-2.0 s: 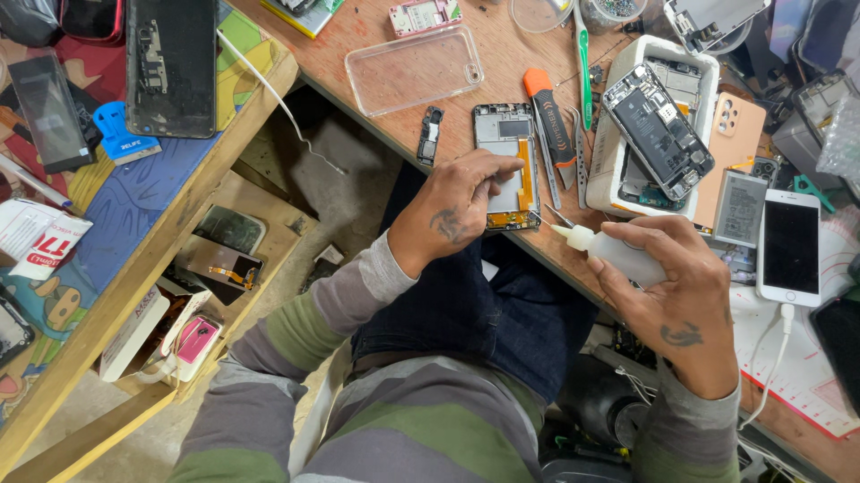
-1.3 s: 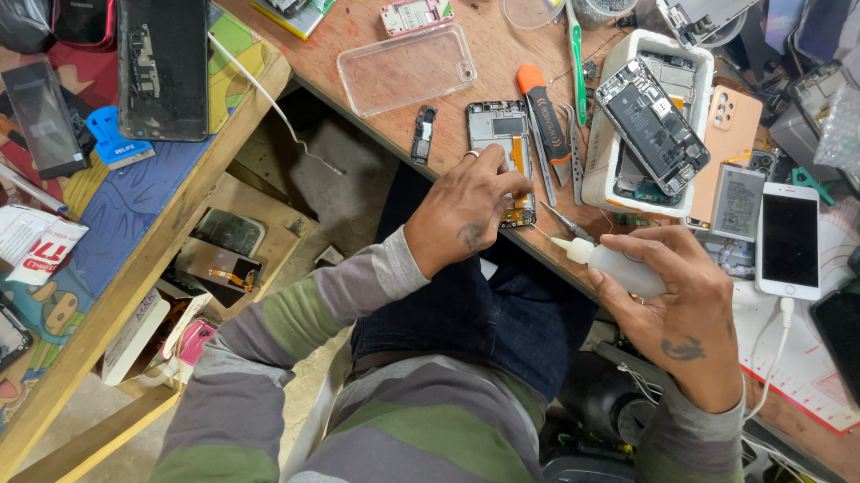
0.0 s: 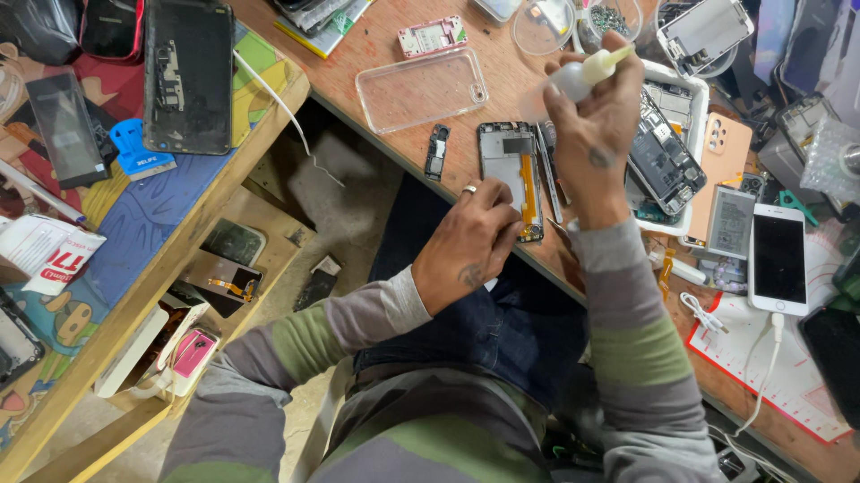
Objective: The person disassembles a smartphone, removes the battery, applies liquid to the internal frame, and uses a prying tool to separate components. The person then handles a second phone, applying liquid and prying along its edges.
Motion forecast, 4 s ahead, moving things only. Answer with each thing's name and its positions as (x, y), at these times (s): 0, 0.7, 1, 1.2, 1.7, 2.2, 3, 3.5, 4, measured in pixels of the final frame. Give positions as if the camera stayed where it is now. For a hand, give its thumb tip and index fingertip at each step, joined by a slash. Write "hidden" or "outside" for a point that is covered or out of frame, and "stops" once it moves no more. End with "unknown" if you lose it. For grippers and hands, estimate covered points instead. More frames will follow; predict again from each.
clear plastic squeeze bottle with needle tip: (575, 81) (521, 68) stops
left hand: (520, 228)/(516, 222) (511, 238)/(519, 190) (521, 248)/(516, 186) (521, 247)/(509, 183) (527, 223)/(507, 157) (527, 223)/(529, 216) (523, 219)/(517, 218) (518, 218)/(516, 218) (516, 217)/(517, 217)
right hand: (550, 84)/(587, 50) (559, 136)/(573, 106) (540, 239)/(544, 212) (537, 245)/(552, 213) stops

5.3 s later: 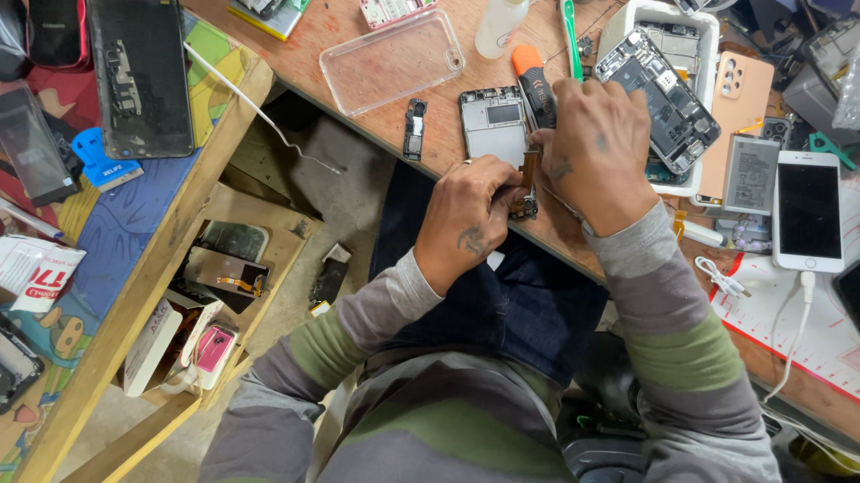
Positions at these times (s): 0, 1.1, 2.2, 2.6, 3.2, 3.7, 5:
orange and black utility knife: (539, 97) (634, 227) (571, 238) (553, 268) (561, 258) (564, 251) (613, 242)
left hand: (517, 192)/(518, 182) (464, 211)/(486, 200) (482, 217)/(480, 211) stops
right hand: (540, 135)/(563, 104) (578, 224)/(615, 202) (518, 237)/(548, 212) (510, 244)/(539, 235) (518, 239)/(542, 230) (523, 236)/(544, 227) (554, 227)/(587, 213)

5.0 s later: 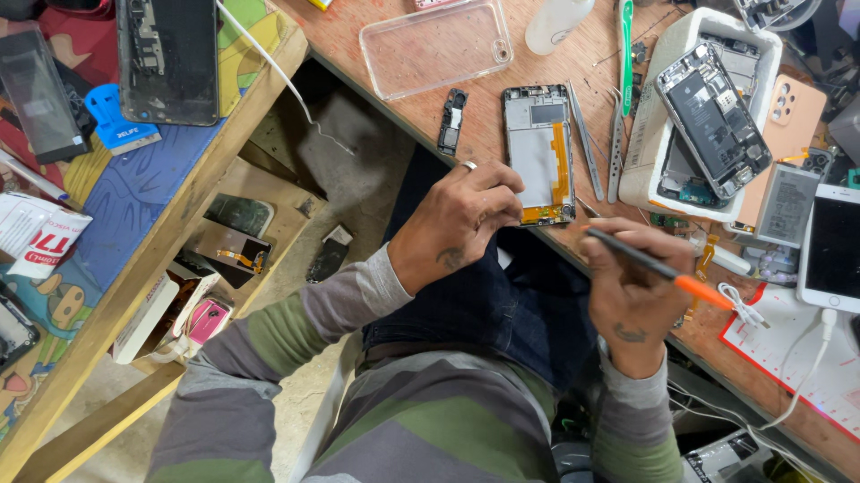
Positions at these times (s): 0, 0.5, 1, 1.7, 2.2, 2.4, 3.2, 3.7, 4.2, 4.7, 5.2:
orange and black utility knife: (653, 266) (655, 263) (655, 255) (646, 262) (645, 263) (625, 283) (654, 246) (649, 249) (635, 255) (633, 253) (649, 262)
small circuit board with orange flex cable: (559, 189) (561, 191) (565, 188) (576, 199) (564, 196) (562, 197) stops
opened phone frame with silver interior: (539, 154) (539, 154) (539, 154) (545, 149) (552, 157) (563, 157) stops
left hand: (511, 221)/(511, 213) (537, 232)/(528, 205) (560, 205)/(545, 187) (568, 207)/(560, 199) (548, 213)/(542, 204) (543, 212)/(540, 205) (540, 213)/(537, 205) (538, 212)/(535, 204) (536, 210)/(534, 204) (545, 222)/(539, 206) (546, 227)/(536, 209)
right hand: (589, 240)/(628, 231) (599, 247)/(635, 229) (608, 240)/(643, 219) (606, 241)/(620, 223) (602, 246)/(618, 227) (589, 253)/(597, 237) (613, 241)/(627, 219) (614, 242)/(630, 222) (604, 246)/(622, 228) (596, 247)/(620, 225) (598, 252)/(627, 227)

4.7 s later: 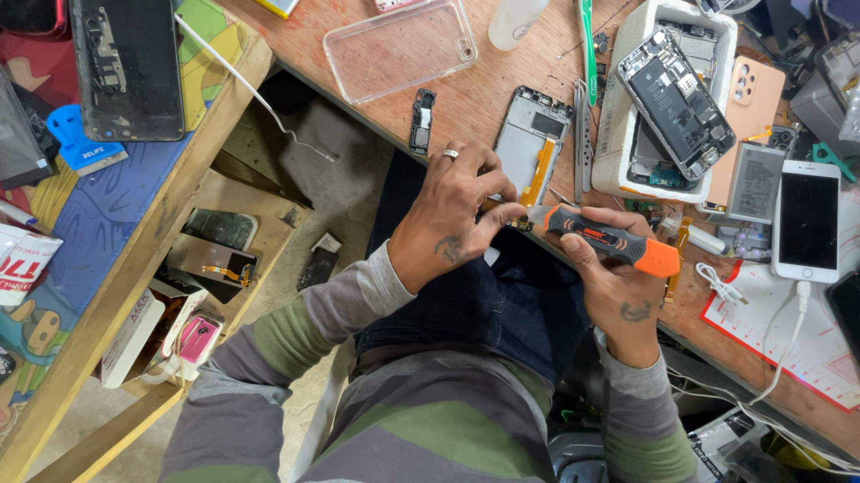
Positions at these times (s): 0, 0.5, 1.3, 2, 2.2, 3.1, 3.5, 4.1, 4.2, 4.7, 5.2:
orange and black utility knife: (605, 239) (619, 247) (561, 291) (592, 271) (600, 268) (613, 250) (618, 228) (617, 224) (617, 224) (620, 213) (618, 212)
small circuit board with orange flex cable: (531, 195) (528, 195) (529, 195) (534, 205) (534, 205) (526, 216) (523, 216) (522, 216) (530, 202) stops
left hand: (517, 215)/(510, 199) (518, 220)/(507, 203) (513, 216)/(504, 204) (531, 201)/(524, 195) (525, 206)/(526, 199) (511, 204)/(526, 199) (504, 203)/(523, 201) (511, 213)/(524, 199) (518, 230)/(526, 195) (506, 231)/(533, 191) (507, 233)/(532, 192)
right hand: (568, 236)/(590, 212) (570, 241)/(595, 215) (542, 262)/(540, 243) (556, 250)/(573, 232) (559, 250)/(580, 230) (571, 241)/(581, 217) (578, 231)/(590, 204) (583, 228)/(590, 199) (582, 228)/(590, 198) (588, 220)/(587, 195) (587, 218)/(587, 194)

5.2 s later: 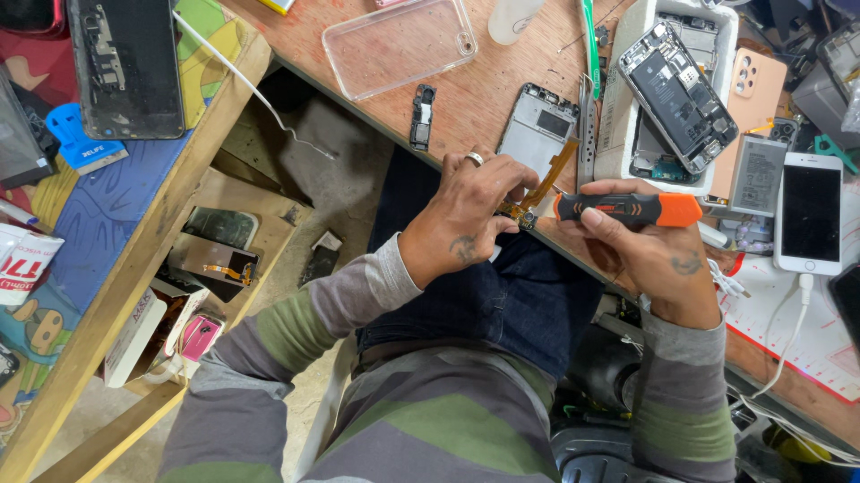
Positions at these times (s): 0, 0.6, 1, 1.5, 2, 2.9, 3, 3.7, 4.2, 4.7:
left hand: (510, 231)/(534, 189) (508, 227)/(536, 182) (508, 227)/(537, 185) (512, 224)/(533, 189) (530, 207)/(528, 196) (521, 200)/(524, 198) stops

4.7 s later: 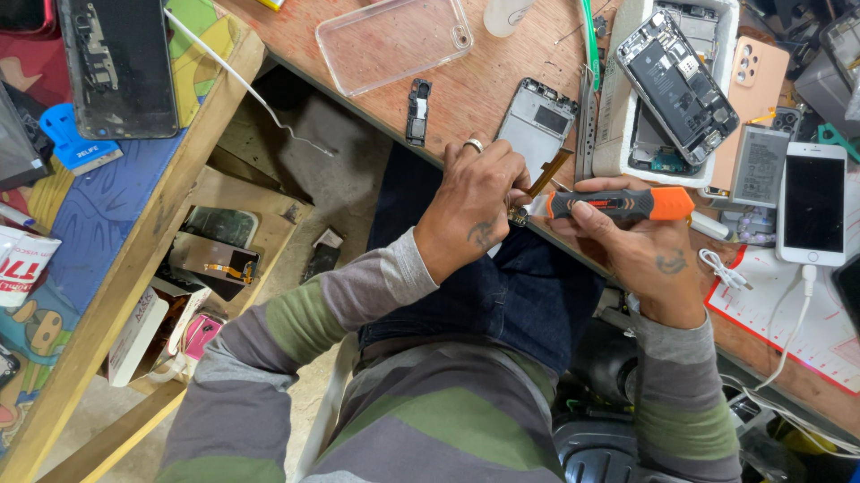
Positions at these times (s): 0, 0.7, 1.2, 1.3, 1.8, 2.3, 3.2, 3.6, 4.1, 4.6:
orange and black utility knife: (613, 205) (612, 206) (613, 208) (612, 205) (611, 203) (608, 202) (613, 242) (611, 249) (599, 261) (548, 227)
left hand: (517, 196)/(519, 192) (515, 196)/(518, 191) (516, 196)/(519, 190) (520, 195)/(519, 190) (520, 195)/(518, 190) (519, 202)/(517, 193) (496, 200)/(509, 182) (499, 197)/(505, 186) (520, 200)/(520, 187) (514, 201)/(514, 194)
right hand: (583, 211)/(581, 191) (582, 211)/(580, 191) (580, 214)/(579, 192) (583, 209)/(580, 189) (586, 202)/(578, 187) (584, 202)/(577, 189) (573, 239)/(597, 214) (572, 245)/(603, 221) (566, 247)/(602, 229) (541, 231)/(553, 197)

